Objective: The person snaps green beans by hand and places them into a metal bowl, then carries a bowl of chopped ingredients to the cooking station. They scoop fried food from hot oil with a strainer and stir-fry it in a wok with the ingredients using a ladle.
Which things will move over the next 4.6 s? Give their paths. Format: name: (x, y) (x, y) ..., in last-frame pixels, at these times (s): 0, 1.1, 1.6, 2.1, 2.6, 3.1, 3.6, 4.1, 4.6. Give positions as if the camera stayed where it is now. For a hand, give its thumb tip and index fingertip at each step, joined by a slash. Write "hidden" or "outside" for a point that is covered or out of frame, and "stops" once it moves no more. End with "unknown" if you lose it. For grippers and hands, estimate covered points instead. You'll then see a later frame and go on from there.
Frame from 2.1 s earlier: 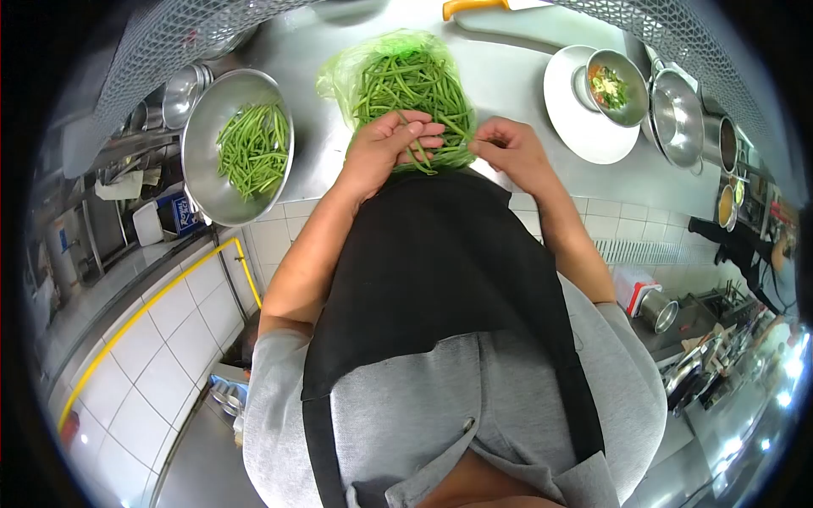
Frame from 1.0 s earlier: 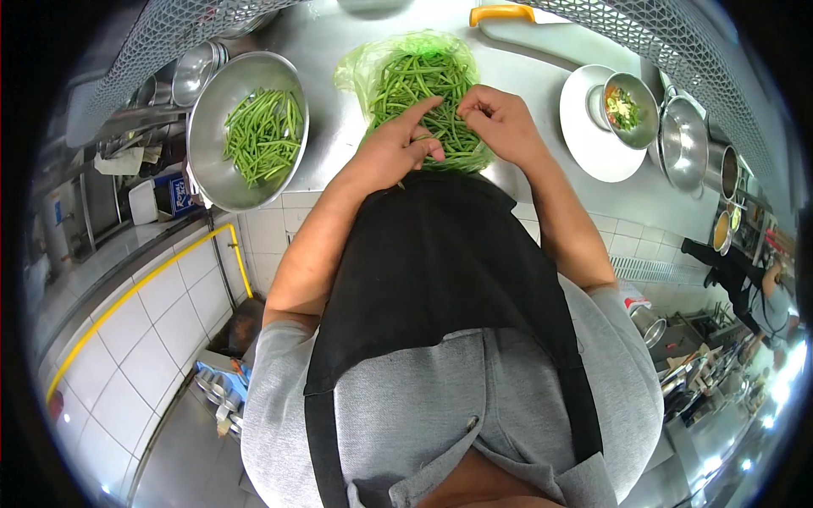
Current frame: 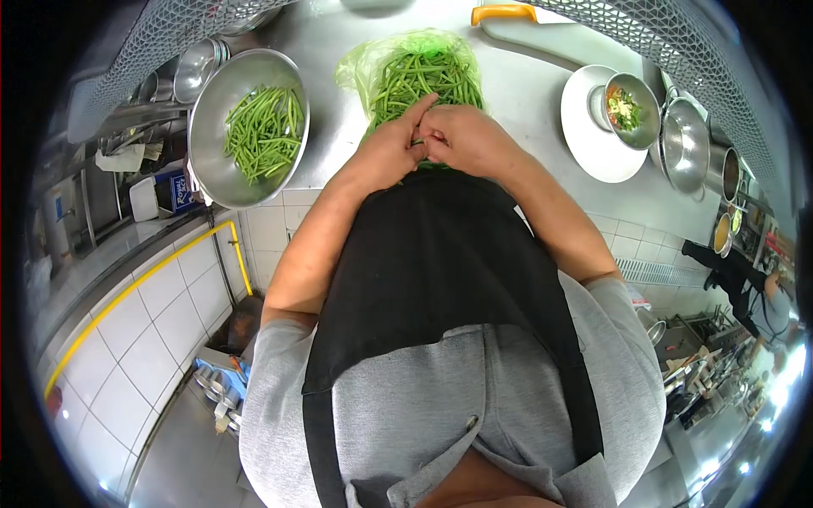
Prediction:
green bean: (418, 144) (418, 123) (393, 98) (410, 120) (398, 100) (397, 111) (218, 131) hidden hidden
plastic bag of green beans: (417, 79) (417, 79) (417, 79) (417, 79) (417, 79) (417, 79) (417, 79) (417, 79) (425, 105)
left hand: (427, 147)/(431, 100) (409, 105)/(413, 100) (393, 91)/(395, 86) (406, 99)/(408, 93) (398, 95)/(398, 88) (409, 107)/(409, 101) (220, 126)/(218, 121) (403, 135)/(401, 116) (409, 65)/(402, 37)
right hand: (431, 137)/(430, 132) (438, 140)/(436, 140) (437, 133)/(430, 133) (428, 140)/(427, 141) (431, 144)/(422, 142) (427, 149)/(425, 154) (475, 115)/(471, 122) (477, 96)/(469, 91) (471, 86)/(483, 60)

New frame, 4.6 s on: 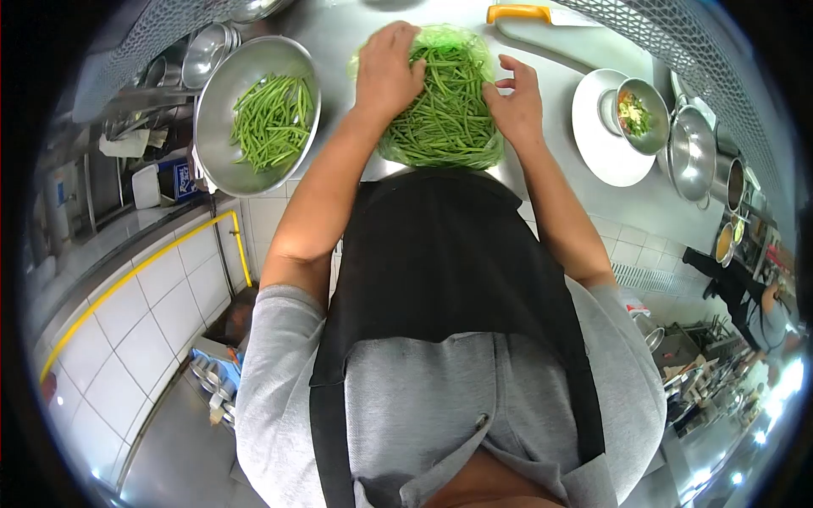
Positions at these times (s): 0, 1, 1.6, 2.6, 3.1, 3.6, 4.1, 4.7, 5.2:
plastic bag of green beans: (438, 99) (435, 99) (421, 132) stops
left hand: (424, 58)/(420, 30) (395, 90)/(379, 64) (329, 168)/(336, 153) (313, 194)/(308, 172) (352, 439)/(365, 445) (267, 399)/(274, 398) (333, 369)/(339, 359) (293, 224)/(292, 221) (478, 212)/(478, 209)
right hand: (486, 83)/(499, 58) (476, 149)/(475, 114) (458, 202)/(467, 178) (471, 323)/(474, 316) (424, 328)/(429, 323) (409, 347)/(412, 342) (424, 323)/(427, 315) (453, 324)/(458, 319) (429, 323)/(433, 320)

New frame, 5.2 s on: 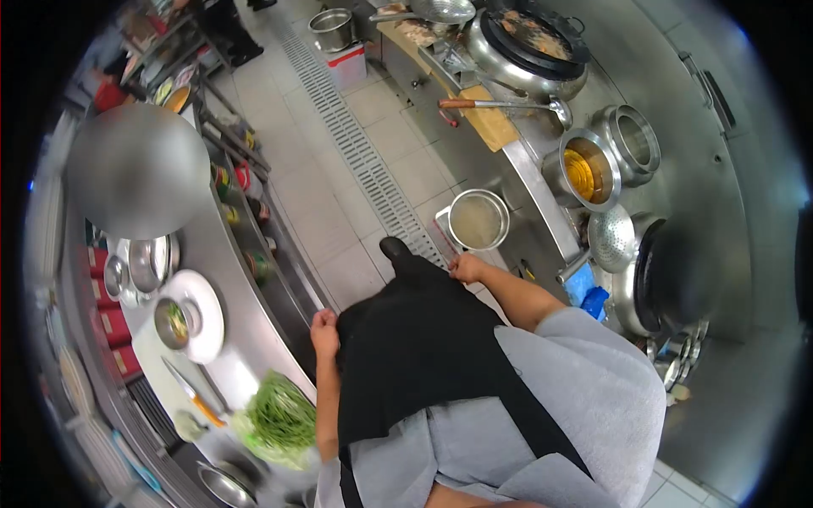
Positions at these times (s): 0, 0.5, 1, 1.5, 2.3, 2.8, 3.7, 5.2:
metal-handled mesh strainer: hidden hidden hidden outside (569, 8) (535, 15) (534, 11) (718, 252)
fried meat pieces: (533, 34) (533, 34) (533, 34) (533, 34) (533, 34) (522, 28) (530, 23) (669, 266)
left hand: (331, 313)/(331, 312) (310, 290)/(306, 295) (324, 165)/(322, 165) (303, 102)/(300, 106) (392, 97)/(389, 100) (449, 120)/(451, 125) (329, 129)/(329, 129) (378, 90)/(377, 93)
right hand: (451, 275)/(449, 268) (423, 174)/(423, 176) (427, 46)/(420, 49) outside (575, 55)/(583, 57) (552, 50)/(551, 56) (522, 50)/(522, 51) (666, 246)/(670, 257)

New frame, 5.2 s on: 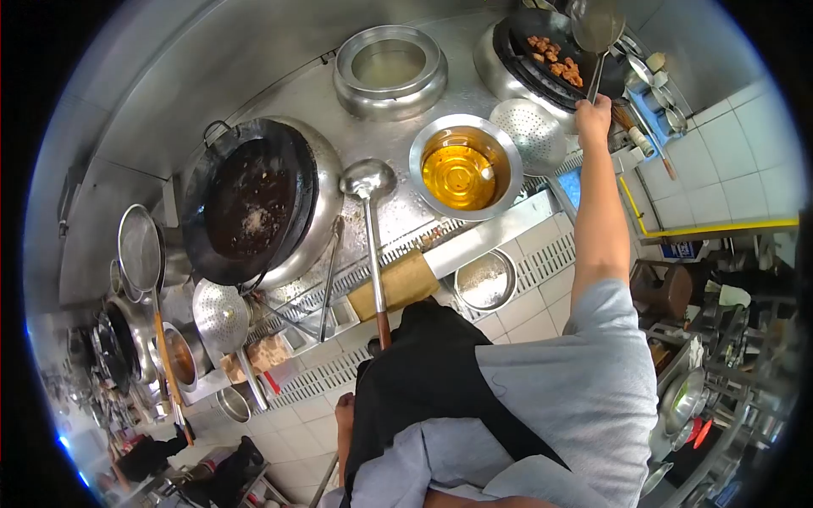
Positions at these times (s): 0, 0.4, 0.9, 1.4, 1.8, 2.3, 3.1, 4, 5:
metal-handled mesh strainer: (596, 23) (319, 55) (239, 207) (232, 155) (514, 21) outside (209, 313) (228, 310) (228, 310)
left hand: (352, 395)/(351, 393) (356, 401)/(351, 396) (357, 429)/(356, 425) (351, 405)/(347, 402) (363, 383)/(358, 380) (376, 405)/(371, 405) (430, 466)/(430, 464) (456, 442)/(455, 444) (544, 507)/(543, 500)
right hand: (581, 100)/(589, 96) (431, 161)/(427, 140) (314, 250)/(313, 234) (353, 225)/(342, 215) (540, 105)/(537, 89) (528, 105)/(526, 98) (294, 370)/(288, 363) (364, 288)/(363, 290) (438, 378)/(432, 374)

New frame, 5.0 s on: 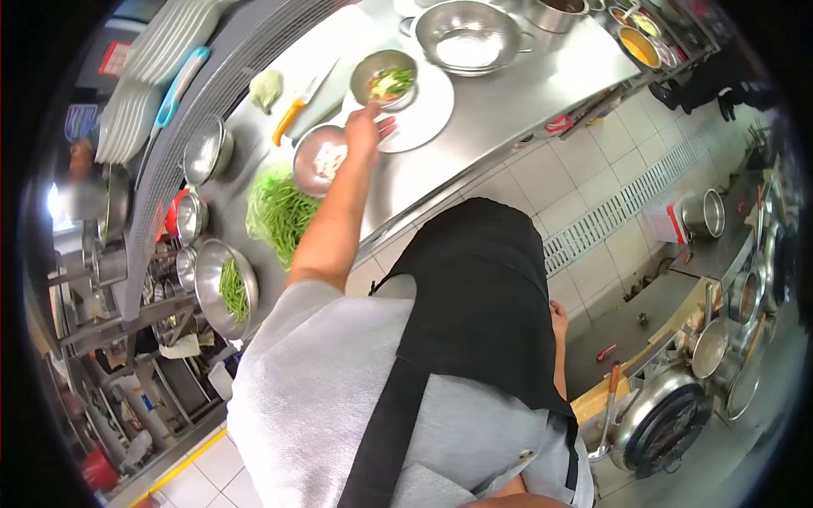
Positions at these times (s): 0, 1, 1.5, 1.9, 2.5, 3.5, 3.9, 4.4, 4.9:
small steel ingredient bowl: (384, 80) (477, 323) (427, 393) (429, 436) outside outside (459, 477) (386, 361) (235, 193)
left hand: (373, 102)/(373, 108) (446, 314)/(441, 313) (407, 377)/(409, 373) (416, 424)/(412, 422) outside outside (445, 474)/(448, 470) (365, 361)/(366, 358) (260, 207)/(260, 186)
right hand: (548, 304)/(550, 299) (485, 377)/(510, 369) (407, 416)/(423, 412) (401, 469)/(414, 468) (347, 490)/(348, 493) outside outside outside (391, 499)/(402, 502)

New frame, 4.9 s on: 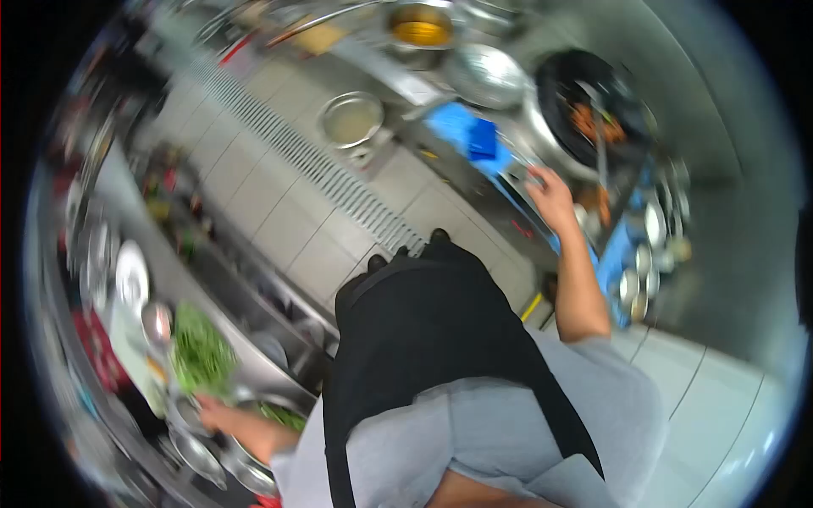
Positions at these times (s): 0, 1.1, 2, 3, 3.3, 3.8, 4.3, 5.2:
long steel ladle: (591, 98) (647, 115) (648, 91) (650, 104) (648, 110) (639, 109) (640, 105) (657, 110)
folded dark blue cloth: (481, 138) (481, 138) (481, 138) (481, 138) (481, 138) (486, 141) (494, 135) (512, 167)
left hand: (195, 389)/(190, 392) (528, 250)/(523, 237) (412, 234)/(399, 226) (406, 216)/(397, 211) (431, 189)/(425, 188) (492, 136)/(475, 126) (498, 124)/(493, 125) (518, 154)/(517, 154)
right hand: (529, 186)/(530, 167) (630, 229)/(637, 210) (635, 210)/(644, 192) (648, 207)/(655, 188) (649, 211)/(655, 189) (637, 207)/(640, 186) (634, 201)/(633, 176) (641, 204)/(649, 188)

